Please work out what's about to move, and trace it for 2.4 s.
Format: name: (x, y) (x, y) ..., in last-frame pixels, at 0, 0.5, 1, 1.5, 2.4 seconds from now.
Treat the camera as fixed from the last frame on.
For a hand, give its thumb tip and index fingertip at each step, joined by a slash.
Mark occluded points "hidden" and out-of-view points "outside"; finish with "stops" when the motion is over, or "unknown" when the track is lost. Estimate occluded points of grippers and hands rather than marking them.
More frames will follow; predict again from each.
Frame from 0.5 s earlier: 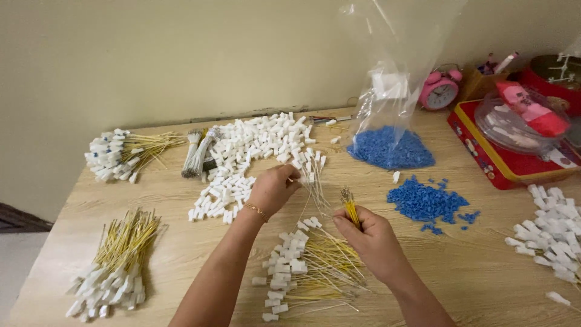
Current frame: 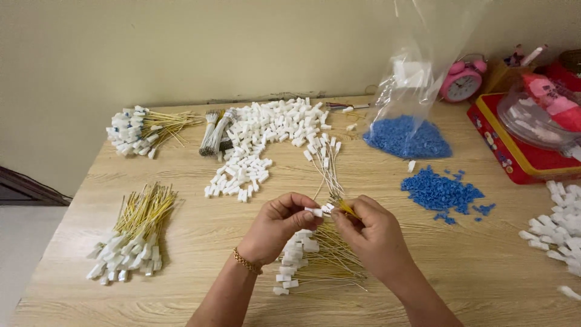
bundle of yellow wires: (345, 207) (346, 211) (345, 206) (363, 182) (365, 187)
left hand: (309, 213)/(314, 207) (314, 216)/(318, 210) (321, 212)/(324, 208) (315, 199)/(315, 194) (311, 152)/(307, 143)
right hand: (336, 217)/(337, 212) (336, 221)/(339, 218) (337, 213)/(341, 216) (355, 193)/(347, 196) (349, 199)/(348, 197)

